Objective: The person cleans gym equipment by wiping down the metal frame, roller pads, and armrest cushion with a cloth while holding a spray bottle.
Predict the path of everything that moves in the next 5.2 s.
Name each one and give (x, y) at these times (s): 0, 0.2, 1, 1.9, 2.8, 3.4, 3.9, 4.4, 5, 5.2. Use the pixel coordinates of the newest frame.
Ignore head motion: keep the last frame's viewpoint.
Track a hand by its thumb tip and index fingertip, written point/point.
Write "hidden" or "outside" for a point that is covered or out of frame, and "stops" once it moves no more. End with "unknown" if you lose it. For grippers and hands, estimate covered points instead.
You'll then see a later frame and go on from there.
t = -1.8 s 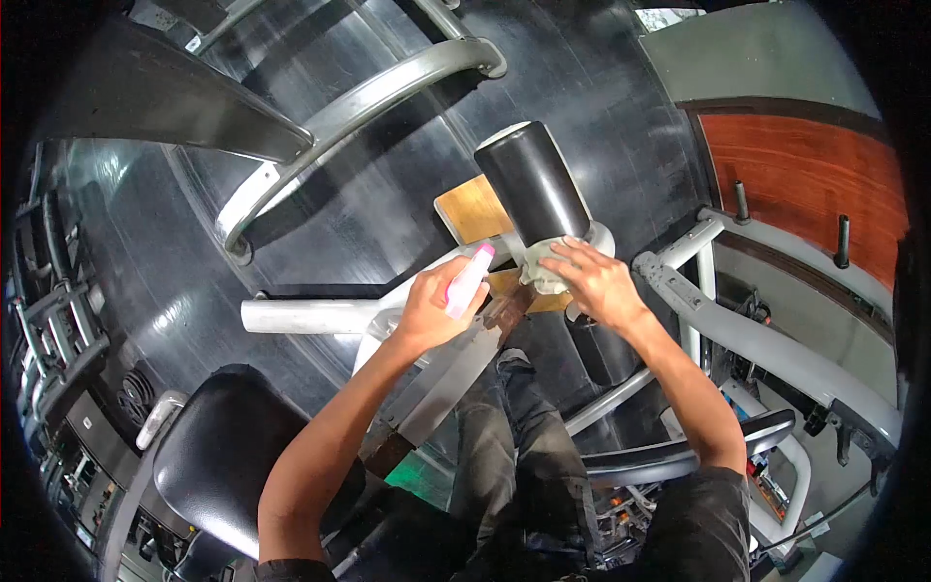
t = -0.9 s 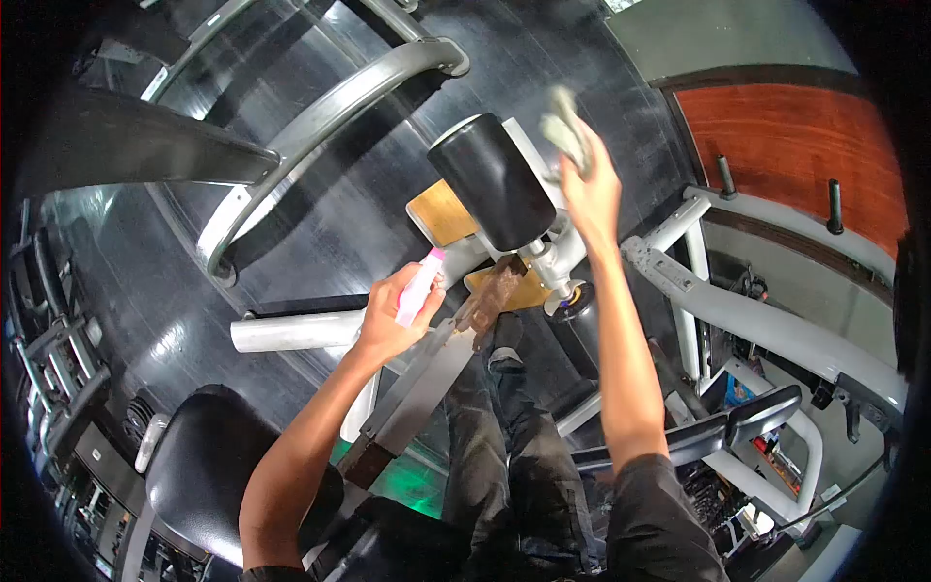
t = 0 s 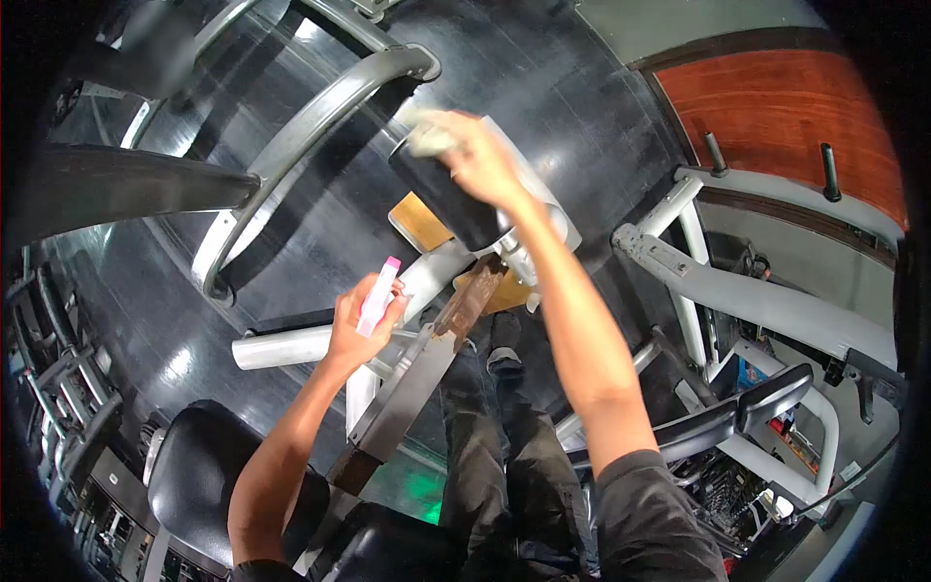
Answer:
beige cleaning cloth: (428, 134) (432, 149) (431, 134) (453, 121) (472, 219) (435, 150) (509, 135) (494, 195) (431, 133) (477, 191)
right hand: (453, 142)/(448, 105) (460, 182)/(442, 140) (448, 163)/(443, 122) (457, 135)/(461, 111) (475, 254)/(475, 209) (463, 185)/(449, 142) (504, 155)/(511, 121) (507, 217)/(502, 179) (444, 161)/(446, 119) (503, 219)/(488, 175)

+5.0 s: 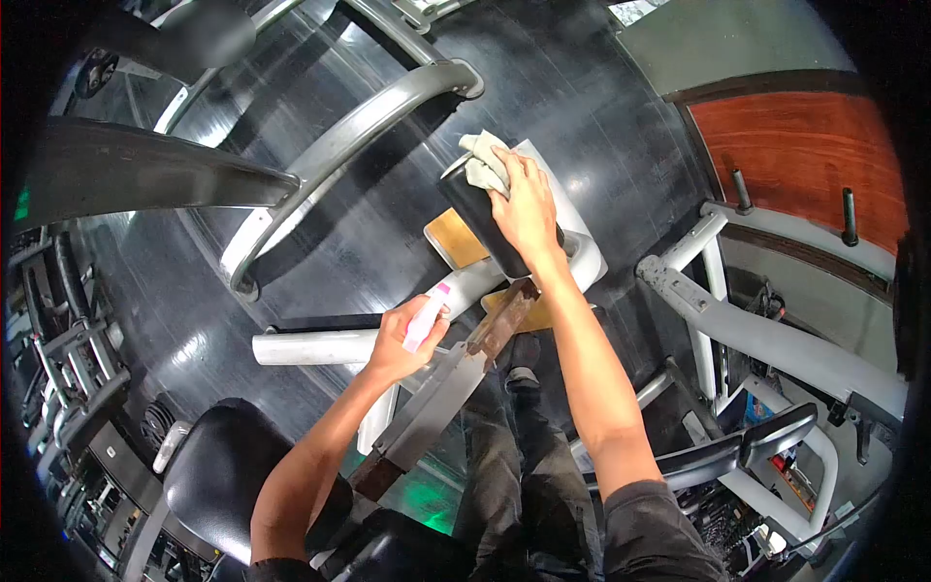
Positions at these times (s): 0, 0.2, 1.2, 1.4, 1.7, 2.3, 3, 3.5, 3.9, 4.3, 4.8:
spray bottle with pink and white nozzle: (425, 320) (425, 320) (437, 327) (439, 328) (434, 325) (431, 323) (445, 340) (496, 562) outside outside outside
beige cleaning cloth: (486, 162) (525, 222) (542, 243) (568, 216) (484, 172) (569, 264) (559, 250) (614, 448) (647, 533) (689, 534) outside
left hand: (445, 318)/(443, 308) (442, 317)/(442, 306) (452, 327)/(451, 318) (452, 327)/(451, 318) (450, 325)/(451, 316) (448, 320)/(448, 310) (472, 333)/(472, 321) (526, 541)/(521, 535) outside outside outside
right hand: (496, 189)/(502, 149) (546, 251)/(537, 208) (558, 265)/(550, 224) (572, 230)/(576, 200) (505, 205)/(501, 159) (567, 275)/(579, 244) (565, 276)/(570, 245) (629, 449)/(611, 427) (667, 529)/(645, 513) (711, 534)/(691, 512) outside

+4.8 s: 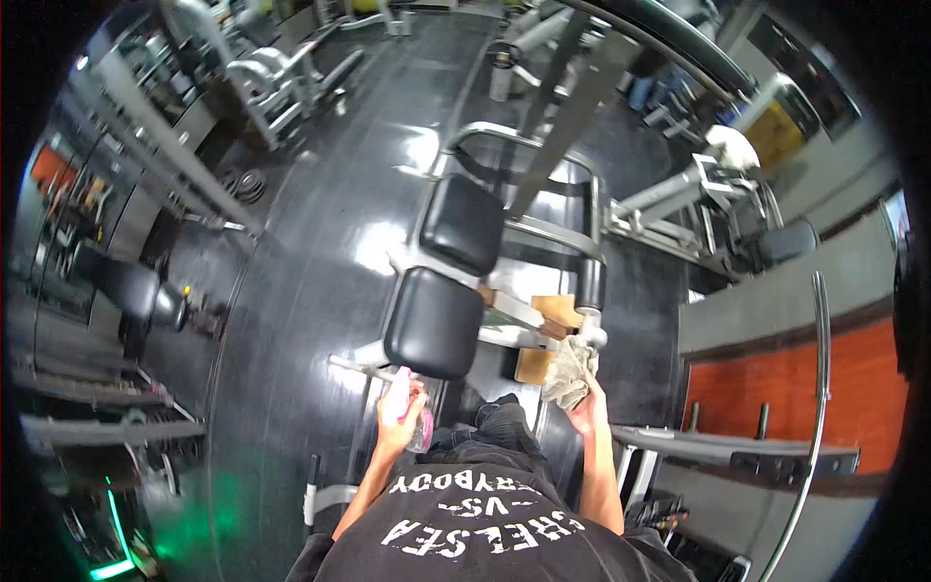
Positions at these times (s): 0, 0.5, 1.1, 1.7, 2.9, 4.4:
spray bottle with pink and white nozzle: (404, 404) (273, 452) (241, 376) (168, 311) (282, 116) outside
beige cleaning cloth: (569, 372) (411, 362) (343, 316) (278, 288) (354, 177) (525, 114)
left hand: (422, 392)/(419, 380) (279, 433)/(273, 424) (250, 367)/(237, 351) (172, 302)/(169, 281) (290, 113)/(303, 107) outside
right hand: (586, 367)/(570, 357) (419, 356)/(413, 346) (350, 309)/(346, 308) (288, 283)/(288, 279) (373, 172)/(371, 161) (542, 119)/(542, 110)

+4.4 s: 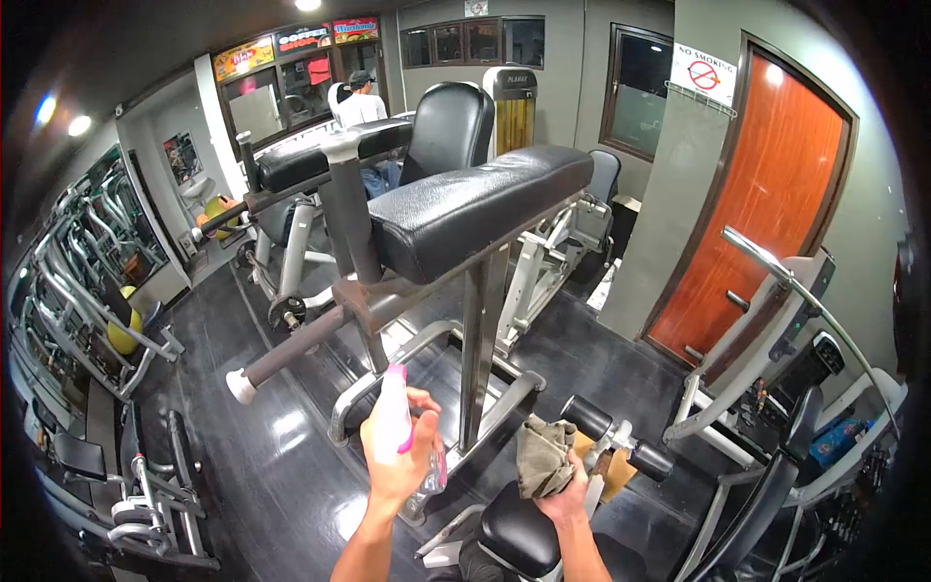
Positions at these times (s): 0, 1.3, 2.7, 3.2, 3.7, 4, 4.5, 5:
spray bottle with pink and white nozzle: (402, 431) (477, 341) (388, 432) (389, 440) (382, 441) (376, 442) (376, 448) (362, 487)
beige cleaning cloth: (544, 457) (555, 481) (489, 224) (515, 212) (508, 229) (476, 232) (464, 245) (484, 233)
left hand: (434, 409)/(423, 392) (508, 317)/(494, 326) (428, 414)/(416, 399) (426, 423)/(411, 397) (421, 431)/(407, 408) (410, 429)/(403, 411) (412, 437)/(403, 417) (398, 476)/(390, 451)
right hand: (571, 448)/(544, 433) (579, 477)/(561, 456) (504, 247)/(496, 214) (518, 241)/(515, 210) (502, 258)/(490, 230) (471, 270)/(465, 224) (468, 284)/(446, 247) (484, 268)/(465, 226)

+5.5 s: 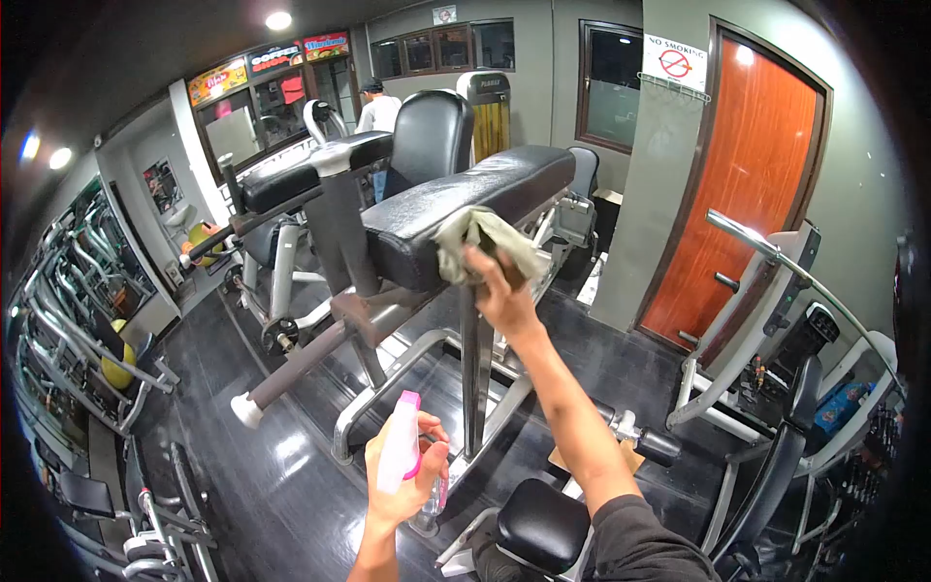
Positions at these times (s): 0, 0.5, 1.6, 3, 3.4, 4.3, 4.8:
spray bottle with pink and white nozzle: (406, 453) (452, 354) (451, 311) (418, 391) (388, 420) (393, 438) (414, 422)
beige cleaning cloth: (487, 246) (518, 231) (573, 171) (534, 212) (475, 279) (442, 329) (491, 285)
left hand: (446, 440)/(434, 416) (490, 343)/(480, 330) (475, 308)/(464, 292) (454, 390)/(439, 361) (425, 410)/(410, 390) (429, 430)/(415, 404) (450, 414)/(436, 390)
right hand: (486, 267)/(472, 233) (511, 252)/(499, 221) (567, 179)/(573, 169) (511, 235)/(518, 206) (455, 306)/(460, 270) (434, 337)/(424, 317) (474, 290)/(470, 276)

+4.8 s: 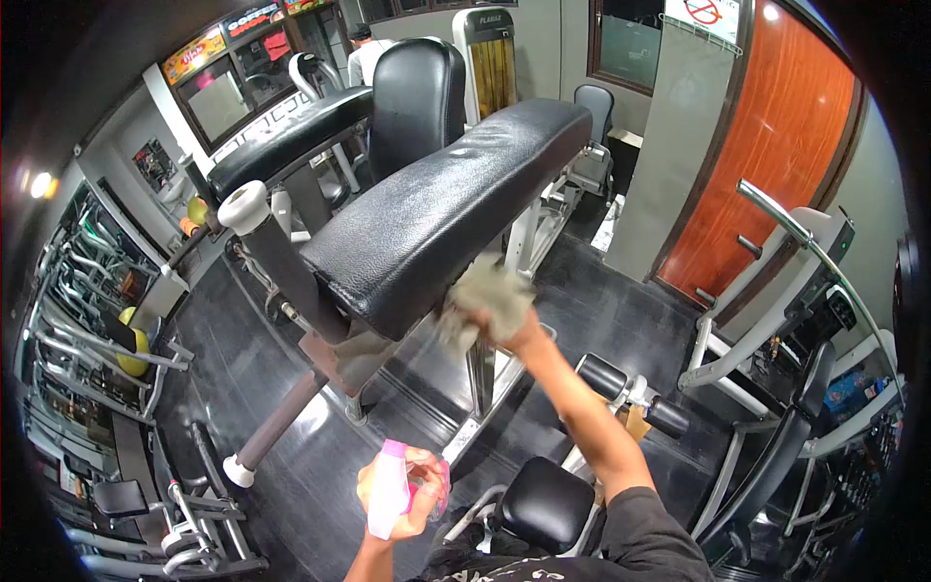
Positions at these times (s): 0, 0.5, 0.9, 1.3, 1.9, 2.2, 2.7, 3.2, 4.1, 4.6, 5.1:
spray bottle with pink and white nozzle: (397, 489) (419, 478) (429, 466) (427, 471) (402, 511) (391, 542) (387, 576) (397, 564) (423, 481) (421, 491) (429, 524)
beige cleaning cloth: (486, 301) (533, 242) (571, 193) (554, 204) (423, 349) (387, 381) (351, 383) (397, 392) (572, 186) (494, 318) (543, 417)
left hand: (435, 478)/(420, 451) (461, 468)/(444, 439) (464, 457)/(449, 429) (461, 462)/(448, 436) (435, 502)/(420, 474) (422, 534)/(409, 513) (413, 569)/(401, 549) (423, 556)/(414, 538) (454, 476)/(443, 450) (449, 483)/(442, 460) (459, 520)/(450, 501)
right hand: (467, 303)/(460, 294) (517, 252)/(512, 231) (557, 220)/(548, 191) (541, 223)/(546, 193) (430, 368)/(412, 349) (398, 410)/(366, 404) (377, 395)/(350, 373) (390, 406)/(378, 398) (563, 198)/(566, 188) (500, 326)/(493, 300) (567, 417)/(555, 403)

